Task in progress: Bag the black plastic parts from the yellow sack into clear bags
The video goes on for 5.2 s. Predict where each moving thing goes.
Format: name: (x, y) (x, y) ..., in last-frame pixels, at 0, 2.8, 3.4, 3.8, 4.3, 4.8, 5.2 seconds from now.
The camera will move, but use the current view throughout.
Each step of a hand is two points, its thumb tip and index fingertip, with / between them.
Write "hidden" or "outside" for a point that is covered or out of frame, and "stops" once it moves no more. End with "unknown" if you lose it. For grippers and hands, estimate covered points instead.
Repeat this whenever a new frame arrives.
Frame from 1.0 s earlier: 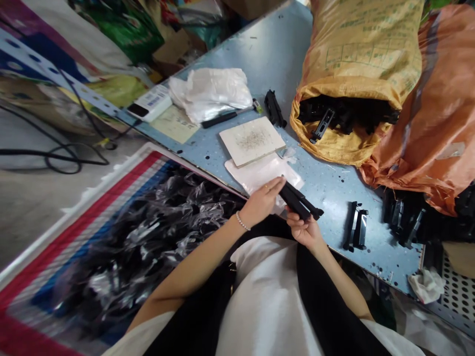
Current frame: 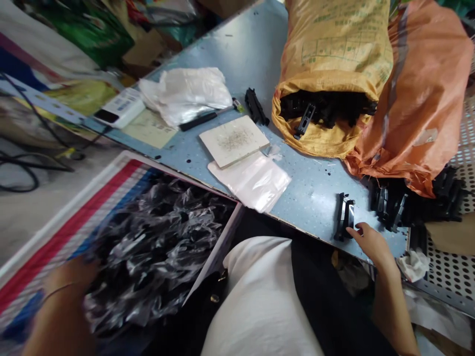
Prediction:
black plastic part: (305, 120) hidden (339, 157) (335, 157) (335, 202) (358, 185) (358, 185)
black plastic part: hidden hidden hidden hidden (350, 105) (329, 152) (341, 159)
left hand: (104, 247)/(95, 255) (239, 180)/(242, 175) (323, 178)/(314, 158) (318, 167)/(310, 157) (322, 202)/(325, 191) (323, 153)/(322, 154) (334, 167)/(327, 174)

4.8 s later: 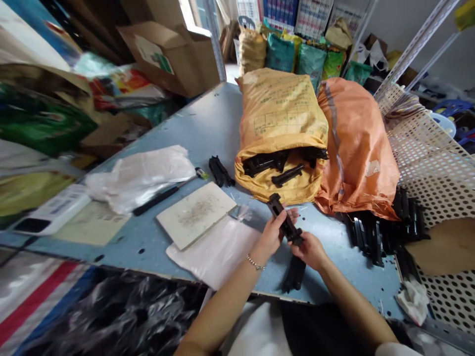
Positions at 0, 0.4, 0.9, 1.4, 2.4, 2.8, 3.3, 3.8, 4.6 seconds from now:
black plastic part: (285, 220) (288, 235) (281, 250) (304, 273) stops
black plastic part: (288, 176) (288, 176) (288, 176) (272, 225) (281, 260) (289, 263) stops
black plastic part: hidden hidden hidden hidden (258, 168) (258, 171) (267, 230) (272, 229) (275, 261)
left hand: (286, 212)/(288, 207) (296, 228)/(295, 231) (282, 235)/(279, 227) (269, 221)/(272, 213) (278, 243)/(275, 232) (264, 226)/(264, 216) (268, 227)/(273, 207) (276, 235)/(268, 222) (277, 242)/(271, 225)
right hand: (301, 227)/(292, 237) (297, 213)/(294, 219) (283, 213)/(281, 215) (287, 216)/(282, 226) (267, 183)/(266, 178) (270, 177)/(269, 173) (280, 251)/(276, 262) (287, 218)/(282, 231) (290, 190)/(291, 182)

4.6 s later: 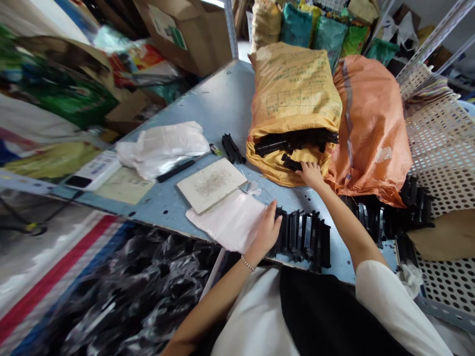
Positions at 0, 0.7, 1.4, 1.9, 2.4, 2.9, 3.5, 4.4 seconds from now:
black plastic part: (321, 244) (321, 244) (320, 244) (326, 223) (332, 227) stops
black plastic part: (308, 236) (308, 236) (308, 236) (314, 215) stops
black plastic part: (280, 231) (285, 223) (291, 212) stops
black plastic part: (293, 164) (285, 209) (260, 222) (276, 227) (293, 217) (270, 238) (263, 234) (90, 327)
clear plastic bag: hidden hidden hidden hidden (240, 217) (238, 219) (240, 221) (93, 326)
left hand: (282, 215)/(278, 200) (290, 204)/(289, 205) (265, 213)/(258, 206) (286, 212)/(286, 205) (253, 225)/(253, 229) (245, 220)/(245, 220) (243, 235)/(253, 216) (116, 309)/(112, 317)
right hand: (297, 171)/(299, 163) (296, 195)/(292, 205) (307, 225)/(314, 215) (316, 215)/(312, 201) (300, 225)/(297, 228) (275, 250)/(273, 254) (265, 241)/(260, 250) (295, 225)/(304, 222)

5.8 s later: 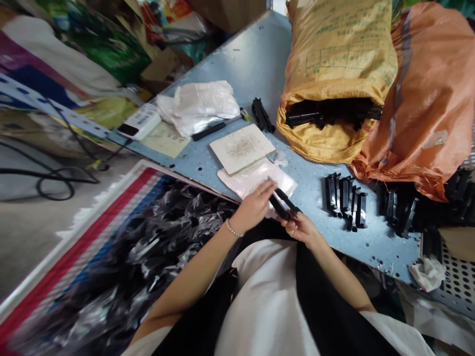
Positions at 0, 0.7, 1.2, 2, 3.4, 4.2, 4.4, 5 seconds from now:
black plastic part: (345, 196) (345, 196) (345, 196) (345, 196) (345, 196) (345, 196) (347, 198) (317, 195)
black plastic part: (332, 194) (332, 194) (329, 200) (288, 205) (280, 203) (221, 234) (172, 279) hidden
black plastic part: (284, 205) (252, 208) hidden hidden hidden hidden hidden hidden
clear plastic bag: (267, 188) (252, 206) hidden hidden hidden hidden hidden hidden
clear plastic bag: hidden hidden (261, 188) (265, 188) (266, 188) (218, 231) (171, 279) hidden
left hand: (267, 201)/(280, 186) (255, 237)/(262, 230) unknown
right hand: (287, 212)/(284, 211) (265, 229)/(260, 232) (331, 186)/(321, 184) (296, 219)/(295, 222) (285, 213)/(280, 217) (320, 205)/(311, 199) (355, 189)/(343, 178) (330, 199)/(328, 196)

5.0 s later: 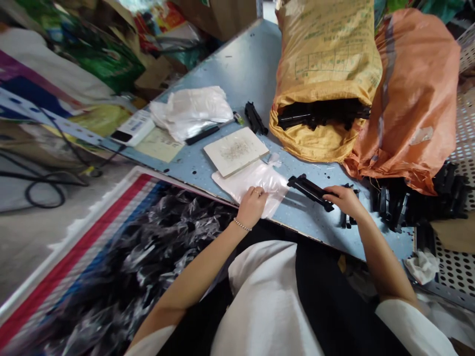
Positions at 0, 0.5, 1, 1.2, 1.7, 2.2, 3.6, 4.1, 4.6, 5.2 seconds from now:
black plastic part: (349, 215) (349, 215) (349, 215) (349, 215) (349, 215) (346, 206) (280, 190) (245, 227) hidden hidden
black plastic part: (311, 193) (280, 203) (284, 204) (278, 197) (244, 207) hidden hidden hidden hidden hidden
black plastic part: (255, 119) (255, 119) (255, 119) (255, 119) (255, 119) (255, 119) (255, 119) (255, 119) (255, 119) (258, 108)
clear plastic bag: (260, 188) (260, 189) (260, 188) (261, 188) (244, 205) hidden hidden hidden hidden hidden
clear plastic bag: hidden hidden hidden hidden hidden (256, 188) (279, 189) (242, 223) hidden hidden
left hand: (267, 196)/(269, 198) (259, 188)/(257, 186) (251, 185)/(258, 181) (258, 191)/(267, 179) (256, 234)/(260, 223) unknown
right hand: (323, 196)/(322, 194) (287, 216)/(288, 218) (288, 215)/(285, 218) (281, 209)/(277, 213) (292, 216)/(287, 209) (350, 214)/(353, 213) (289, 204)/(288, 207) (278, 223)/(272, 213) (305, 201)/(304, 199) (308, 198)/(305, 195)

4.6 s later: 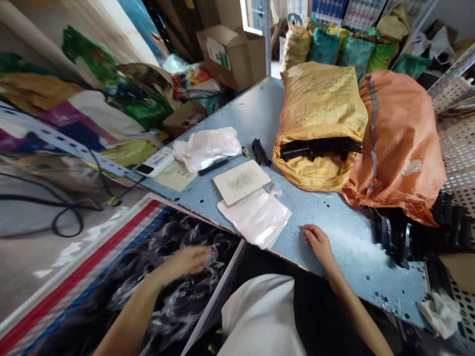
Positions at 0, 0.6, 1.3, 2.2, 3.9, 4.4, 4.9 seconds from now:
black plastic part: (260, 152) (263, 145) (317, 214) (324, 240) (333, 228) stops
black plastic part: hidden hidden hidden hidden (289, 199) (311, 230) (311, 230)
black plastic part: hidden hidden hidden hidden (328, 153) (319, 160) (322, 203)
left hand: (224, 239)/(225, 240) (269, 147)/(268, 151) (320, 215)/(319, 210) (319, 232)/(323, 220) (302, 203)/(292, 191) (309, 200)/(304, 189) (322, 199)/(319, 208)
right hand: (305, 231)/(304, 228) (308, 228)/(305, 224) (333, 198)/(329, 211) (317, 158)/(317, 160) (307, 200)/(309, 216) (319, 177)/(321, 168) (325, 189)/(320, 194)

